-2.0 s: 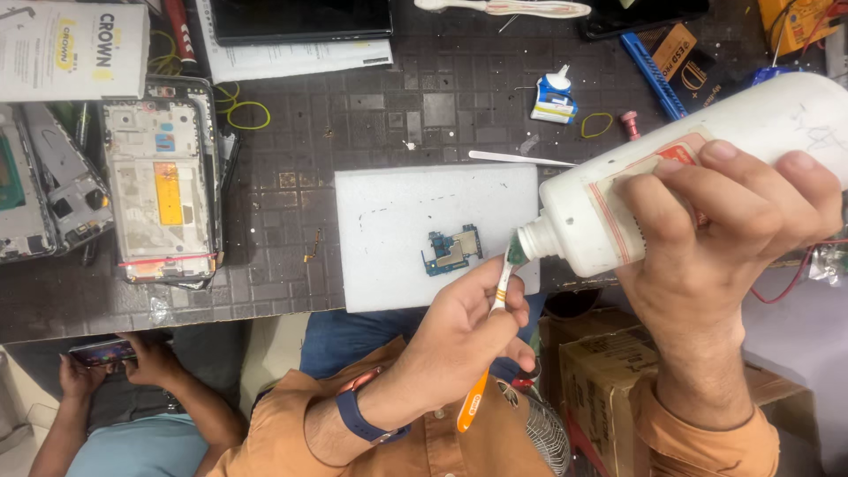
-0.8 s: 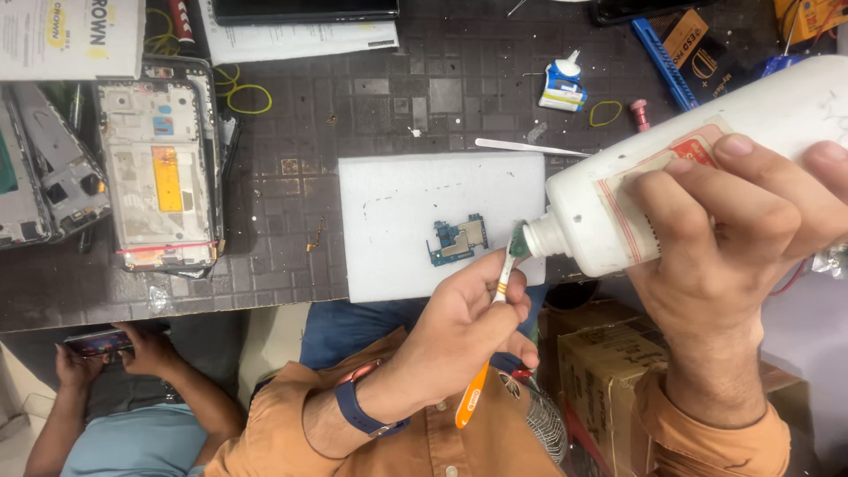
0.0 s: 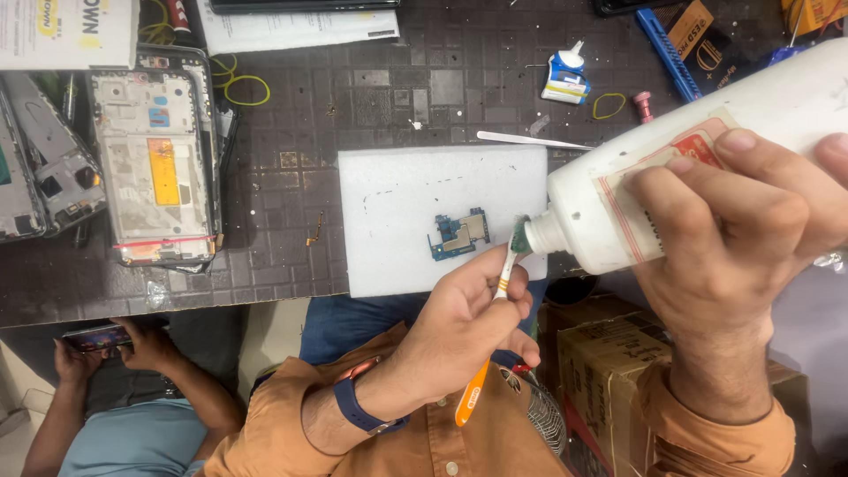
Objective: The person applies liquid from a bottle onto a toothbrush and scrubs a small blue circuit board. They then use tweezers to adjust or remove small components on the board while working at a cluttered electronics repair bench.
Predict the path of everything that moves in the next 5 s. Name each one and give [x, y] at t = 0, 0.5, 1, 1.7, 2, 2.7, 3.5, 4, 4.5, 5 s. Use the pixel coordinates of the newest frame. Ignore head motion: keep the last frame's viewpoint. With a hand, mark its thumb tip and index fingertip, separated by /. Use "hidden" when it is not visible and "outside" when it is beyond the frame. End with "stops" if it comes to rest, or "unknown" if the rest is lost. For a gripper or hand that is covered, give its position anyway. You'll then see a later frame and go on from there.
white plastic bottle: [705, 159] [727, 167] [719, 171] [718, 170] [713, 173] [706, 167] [706, 175] [710, 170] [671, 143] [524, 22]
left hand: [521, 309]/[528, 294] [514, 309]/[538, 246] [513, 307]/[539, 261] [518, 309]/[545, 274] [522, 309]/[543, 284] [520, 307]/[546, 265] [523, 307]/[544, 279] [528, 302]/[540, 280] [517, 305]/[542, 254] [507, 305]/[527, 232]
right hand: [645, 203]/[642, 201] [700, 207]/[691, 162] [677, 216]/[638, 169] [661, 230]/[624, 182] [655, 225]/[620, 181] [683, 203]/[627, 171] [696, 203]/[637, 180] [698, 208]/[650, 171] [607, 171]/[704, 92] [478, 73]/outside

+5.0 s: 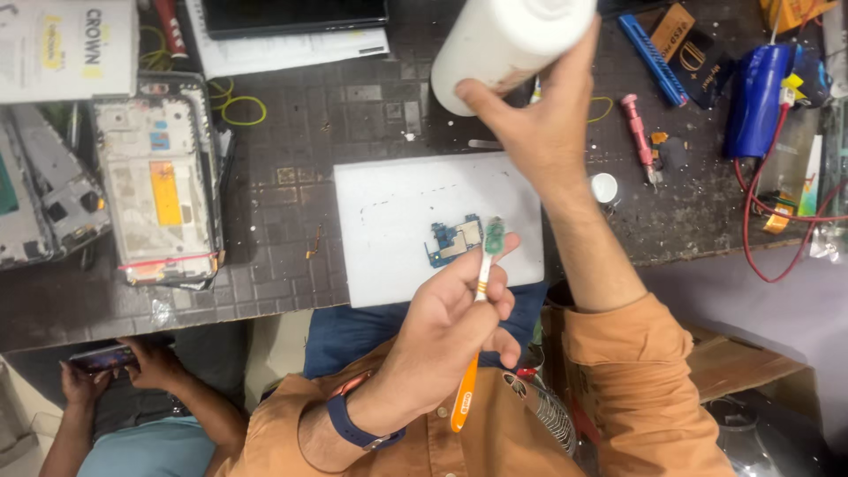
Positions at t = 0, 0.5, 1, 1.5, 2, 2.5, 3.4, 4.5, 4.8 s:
white plastic bottle: [504, 40] [507, 59] stops
orange and white toothbrush: [476, 325] [470, 319] [467, 326] [463, 327] [453, 319] [464, 316] [526, 315] [510, 283] [508, 296]
small blue circuit board: [454, 240] [454, 240] [454, 240] [454, 240] [454, 240] [454, 240] [479, 241] [466, 225] [463, 223]
white bottle cap: [603, 188] [602, 190] outside outside [551, 18] stops
left hand: [499, 313]/[516, 240] [487, 305]/[507, 241] [486, 313]/[505, 254] [482, 313]/[498, 251] [465, 303]/[480, 236] [471, 319]/[482, 240] [483, 250]/[470, 234] [469, 215]/[491, 193] [468, 211]/[491, 192]
right hand: [463, 89]/[551, 11] [586, 197]/[597, 168] [610, 37]/[663, 29] [556, 13]/outside [583, 124]/[641, 50] [464, 372]/[469, 330] [516, 333]/[532, 296] [497, 314]/[506, 251] [499, 324]/[506, 257]

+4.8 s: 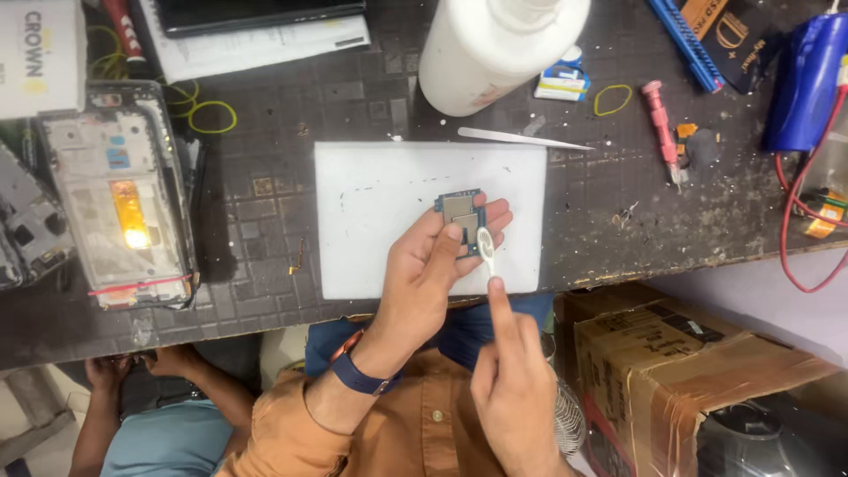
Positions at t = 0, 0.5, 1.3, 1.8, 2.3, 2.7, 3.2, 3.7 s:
orange and white toothbrush: [502, 311] [505, 287] [504, 282] [497, 316] [503, 328] [490, 307] [529, 317] [530, 309]
small blue circuit board: [460, 223] [465, 225] [465, 223] [458, 223] [459, 221] [462, 220] [494, 227] [505, 238]
left hand: [455, 221]/[484, 196] [460, 226]/[490, 208] [458, 228]/[488, 209] [457, 223]/[483, 202] [455, 223]/[481, 199] [462, 238]/[479, 196] [476, 245]/[489, 216] [483, 247]/[504, 220]
right hand: [492, 340]/[500, 269] [496, 332]/[505, 259] [496, 337]/[508, 268] [488, 353]/[501, 285] [496, 364]/[502, 299] [481, 344]/[487, 279] [527, 345]/[533, 293] [522, 330]/[517, 270]

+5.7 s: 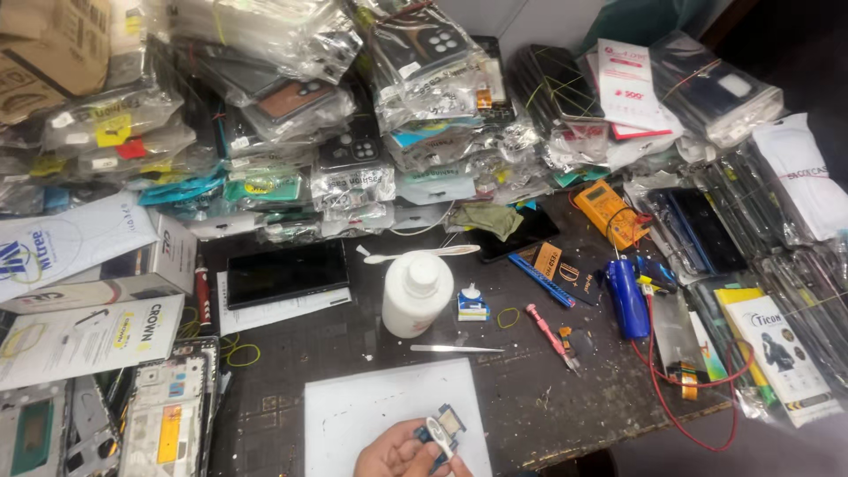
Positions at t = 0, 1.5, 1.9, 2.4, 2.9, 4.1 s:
orange and white toothbrush: [458, 469] [445, 470] [444, 471] [443, 469] outside outside
small blue circuit board: [441, 428] [422, 416] [424, 419] [426, 421] stops
left hand: [431, 442]/[432, 425] [408, 427]/[419, 407] [410, 428]/[423, 410] [413, 430]/[426, 415] stops
right hand: [470, 474]/[458, 439] outside/[433, 440] outside/[433, 441] outside/[434, 447] outside/[435, 454] outside/[438, 462]

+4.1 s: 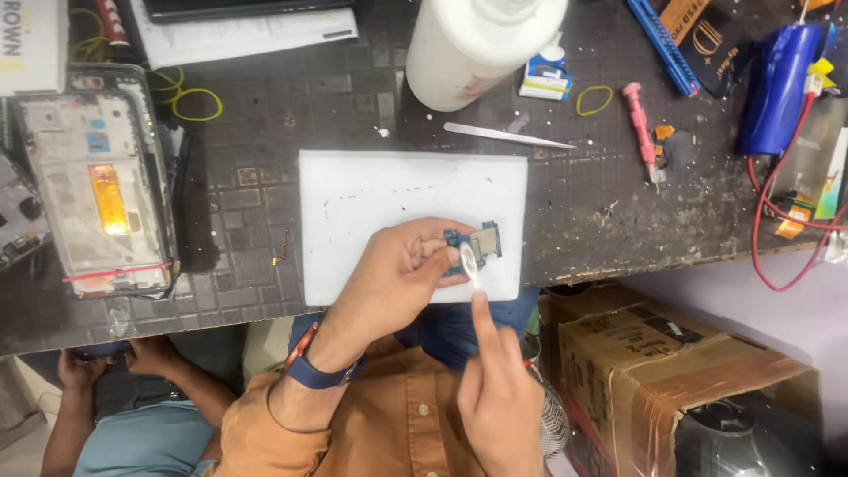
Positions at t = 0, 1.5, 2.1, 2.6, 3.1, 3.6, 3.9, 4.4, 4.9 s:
orange and white toothbrush: [488, 325] [536, 328] [497, 324] [488, 335] [510, 323] [486, 336] [502, 330] [529, 329] [507, 334]
small blue circuit board: [474, 246] [476, 246] [477, 245] [474, 245] [473, 245] [475, 245] [474, 248] [469, 243] [389, 256]
left hand: [457, 253]/[478, 236] [460, 249]/[479, 232] [459, 253]/[480, 230] [457, 248]/[477, 233] [456, 248]/[476, 232] [458, 248]/[478, 231] [459, 248]/[479, 232] [444, 247]/[465, 228] [351, 188]/[428, 231]
right hand: [480, 352]/[485, 290] [528, 369]/[543, 309] [491, 362]/[497, 301] [486, 361]/[487, 305] [495, 356]/[500, 298] [489, 356]/[490, 299] [496, 356]/[503, 297] [522, 354]/[540, 303] [503, 355]/[512, 308]

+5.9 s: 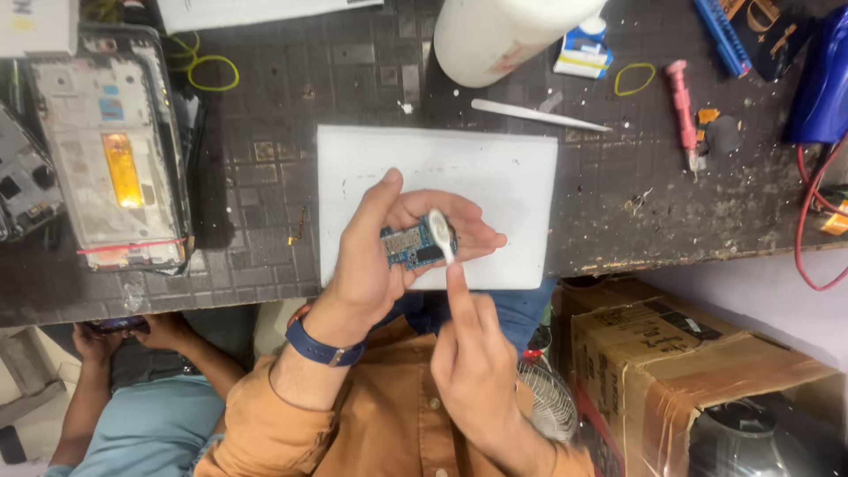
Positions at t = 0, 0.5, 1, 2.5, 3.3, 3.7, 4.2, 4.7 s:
orange and white toothbrush: [464, 291] [455, 291] [457, 308] [461, 309] [465, 319] [491, 320] [479, 315] [451, 309]
left hand: [387, 166]/[476, 209] [383, 163]/[478, 194] [374, 163]/[476, 181] [364, 165]/[462, 176] [363, 166]/[448, 175] [360, 161]/[443, 189] [357, 161]/[427, 202] [357, 161]/[414, 205]
right hand: [453, 320]/[456, 266] [453, 338]/[454, 273] [455, 343]/[453, 279] [455, 345]/[456, 279] [466, 359]/[461, 294] [490, 357]/[495, 299] [475, 351]/[478, 294] [445, 339]/[438, 284]

